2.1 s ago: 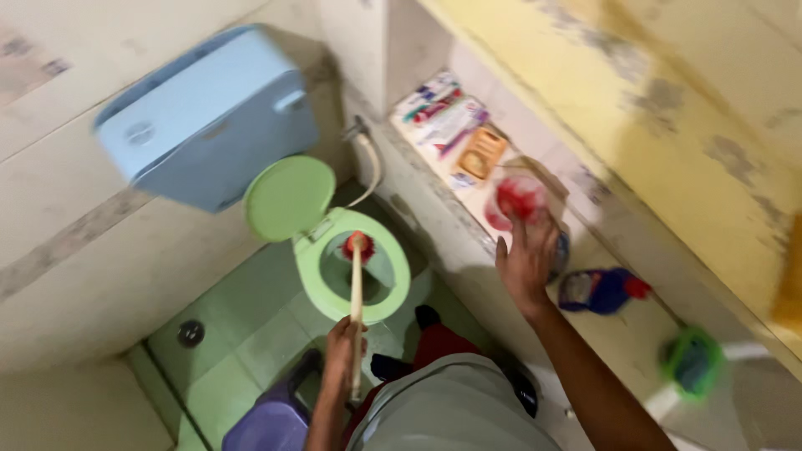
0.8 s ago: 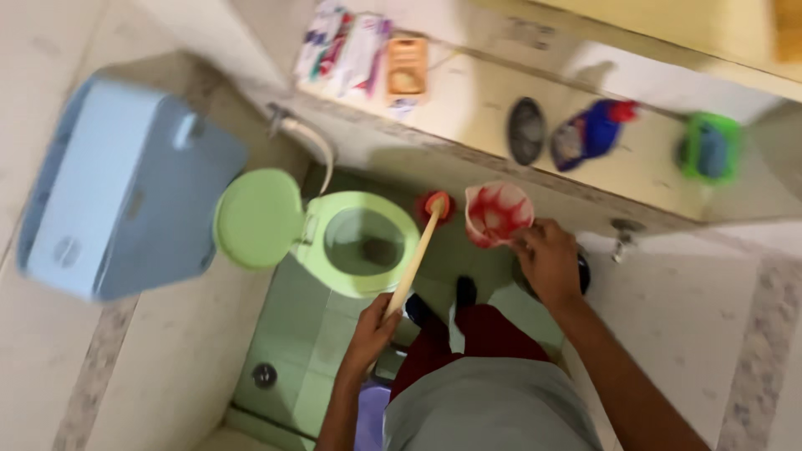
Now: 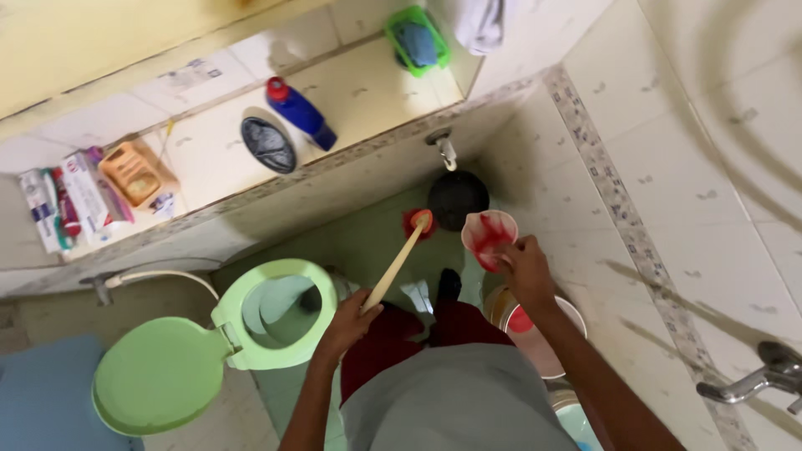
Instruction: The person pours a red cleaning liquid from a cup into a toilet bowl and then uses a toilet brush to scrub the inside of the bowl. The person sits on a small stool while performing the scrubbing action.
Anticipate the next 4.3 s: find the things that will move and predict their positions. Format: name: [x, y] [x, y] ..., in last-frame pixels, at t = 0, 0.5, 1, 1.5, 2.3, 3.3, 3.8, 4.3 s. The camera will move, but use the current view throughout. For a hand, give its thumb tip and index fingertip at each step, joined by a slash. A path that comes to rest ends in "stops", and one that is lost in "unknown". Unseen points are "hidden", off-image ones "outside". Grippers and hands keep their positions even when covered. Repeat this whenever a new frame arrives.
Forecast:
toilet brush with red bristles: [393, 269] [434, 233] [437, 233] [421, 238] [424, 251] [222, 429] outside [265, 379]
red and white plastic mug: [490, 238] [512, 211] [474, 204] [451, 205] [468, 210] [221, 300] [189, 400] [200, 341]
left hand: [381, 307]/[378, 301] [422, 260]/[420, 259] [432, 255]/[430, 251] [422, 257]/[420, 252] [422, 280]/[422, 277] outside/[244, 445] outside [269, 379]/[274, 374]
right hand: [500, 262]/[498, 251] [516, 240]/[513, 230] [476, 209]/[482, 206] [443, 210]/[441, 200] [474, 226]/[479, 220] [282, 281]/[274, 275] [242, 357]/[236, 354] [231, 307]/[229, 308]

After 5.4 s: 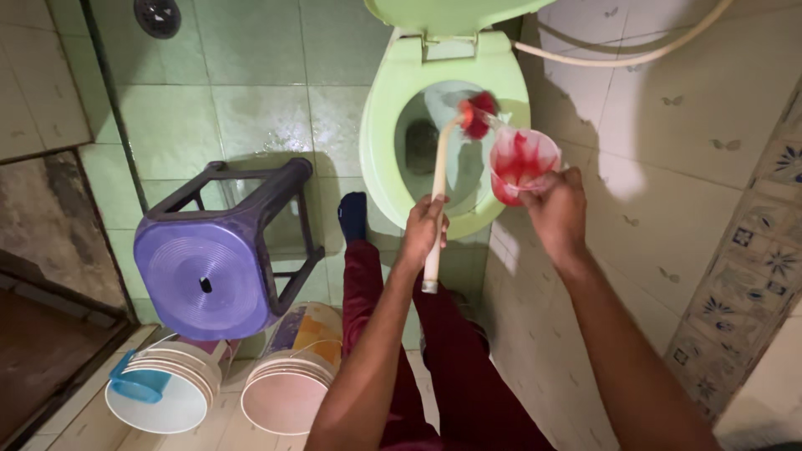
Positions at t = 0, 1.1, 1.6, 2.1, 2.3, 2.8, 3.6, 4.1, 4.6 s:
toilet brush with red bristles: [440, 185] [430, 190] [424, 253] [441, 197] [420, 206] [410, 222] [448, 263] [443, 255] [420, 255]
red and white plastic mug: [524, 164] [498, 173] [499, 224] [506, 163] [489, 171] [502, 177] [556, 198] [576, 219] [549, 145]
left hand: [439, 197]/[449, 202] [434, 202]/[430, 203] [429, 256]/[431, 264] [445, 206]/[443, 206] [423, 213]/[427, 218] [413, 230]/[419, 235] [454, 269]/[450, 273] [452, 272]/[440, 261] [427, 275]/[412, 253]
right hand: [523, 193]/[533, 185] [500, 197]/[507, 189] [511, 248]/[518, 245] [513, 189]/[517, 180] [503, 200]/[505, 190] [501, 200]/[498, 186] [555, 222]/[561, 209] [570, 262]/[583, 253] [547, 204]/[566, 195]

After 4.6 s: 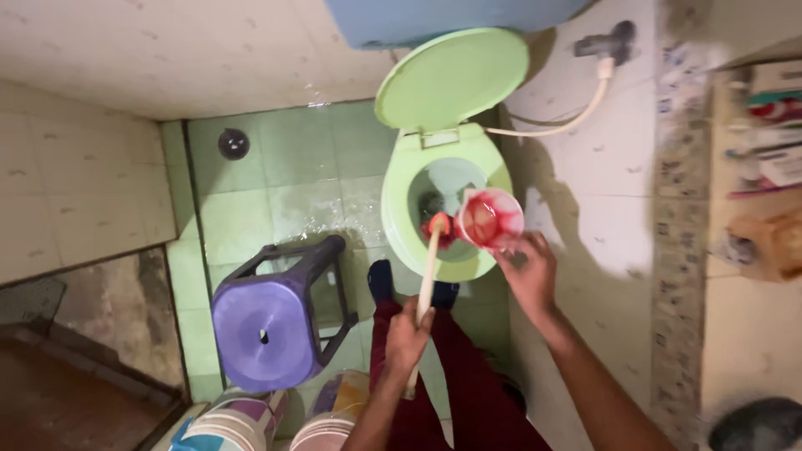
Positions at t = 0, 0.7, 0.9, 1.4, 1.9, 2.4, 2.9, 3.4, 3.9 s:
toilet brush with red bristles: [426, 294] [431, 290] [419, 293] [353, 325] [273, 356] [328, 318] [445, 285] [456, 271] [363, 305]
red and white plastic mug: [490, 219] [246, 306] [207, 334] [196, 347] [203, 337] [214, 331] [214, 331] [214, 331] [202, 320]
left hand: [432, 307]/[421, 294] [430, 322]/[433, 311] [422, 326]/[418, 313] [359, 365]/[357, 348] [279, 372]/[275, 353] [337, 357]/[320, 332] [435, 324]/[425, 302] [261, 319]/[185, 312] [237, 324]/[172, 312]
right hand: [497, 252]/[505, 246] [277, 317]/[273, 309] [243, 338]/[236, 329] [233, 345]/[222, 339] [251, 340]/[228, 331] [325, 318]/[340, 296] [445, 276]/[440, 267] [449, 268]/[441, 259] [352, 305]/[348, 297]

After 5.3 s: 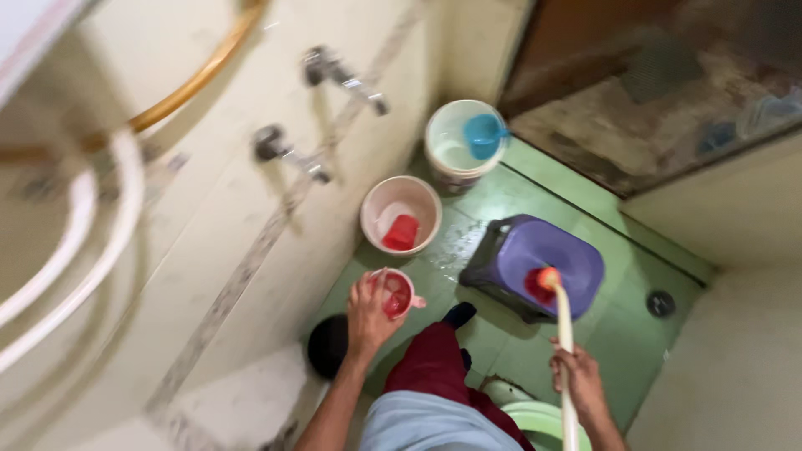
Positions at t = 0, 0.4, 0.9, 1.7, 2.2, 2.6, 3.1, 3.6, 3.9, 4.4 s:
toilet brush with red bristles: [566, 353] [453, 312] [395, 249] [306, 313] [288, 336] [287, 335] [276, 337] [280, 357] [296, 386] outside
red and white plastic mug: [391, 293] [342, 297] [304, 293] [242, 403] outside outside outside outside stops
left hand: [403, 311]/[383, 269] [358, 313]/[323, 277] [326, 297]/[272, 284] [263, 395]/[196, 424] outside outside outside [265, 417]/[238, 441] [299, 446]/outside outside
right hand: [559, 352]/[552, 342] [442, 312]/[437, 310] [386, 255]/[381, 256] [298, 323]/[296, 324] [287, 347]/[284, 345] [280, 346]/[282, 343] [269, 348]/[272, 347] [286, 359]/[291, 359] [303, 382]/[312, 377] outside

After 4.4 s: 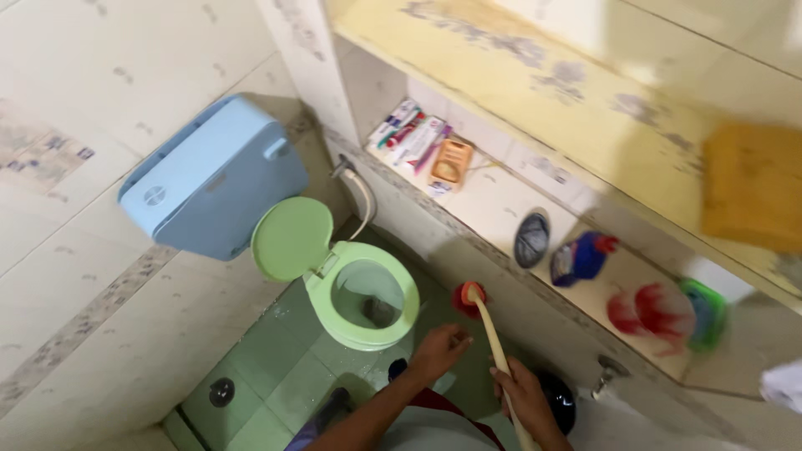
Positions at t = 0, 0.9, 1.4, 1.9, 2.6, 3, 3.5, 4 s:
toilet brush with red bristles: [500, 360] [378, 280] [377, 275] [358, 294] [356, 313] [321, 346] outside outside
purple plastic stool: [320, 426] [320, 426] [320, 426] [320, 426] [320, 426] [320, 426] [320, 426] outside
left hand: [471, 341]/[467, 337] [359, 267]/[363, 264] [371, 272]/[362, 270] [354, 293]/[339, 286] [356, 313]/[343, 301] [318, 350]/[306, 341] outside outside
right hand: [496, 370]/[491, 364] [382, 296]/[386, 293] [383, 289]/[386, 287] [371, 310]/[372, 307] [361, 330]/[365, 328] [332, 362]/[334, 357] outside outside

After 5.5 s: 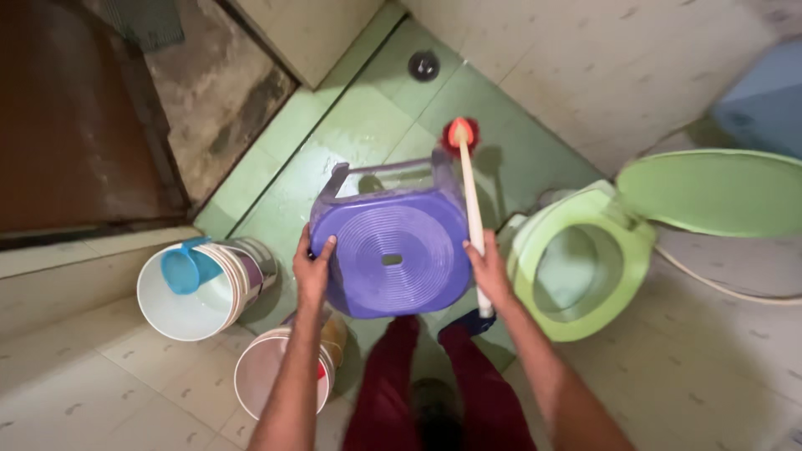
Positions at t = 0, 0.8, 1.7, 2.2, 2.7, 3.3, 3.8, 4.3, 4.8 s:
toilet brush with red bristles: [474, 213] [554, 305] [571, 430] [570, 400] [559, 385] [574, 360] [587, 301] [569, 272] [565, 265]
purple plastic stool: [391, 247] [457, 293] [509, 375] [525, 364] [517, 355] [542, 359] [575, 354] stops
left hand: [332, 240]/[309, 227] [427, 257]/[409, 229] [501, 323]/[493, 291] [503, 317]/[497, 291] [484, 316]/[479, 290] [504, 325]/[515, 304] [542, 294]/[540, 293] [563, 271]/[569, 263] [563, 263]/[567, 257]
right hand: [468, 244]/[473, 238] [536, 330]/[543, 326] [551, 443]/[553, 442] [559, 410]/[558, 409] [550, 392]/[548, 393] [562, 381]/[564, 378] [577, 311]/[571, 312] [572, 272]/[561, 270] [564, 266]/[556, 263]

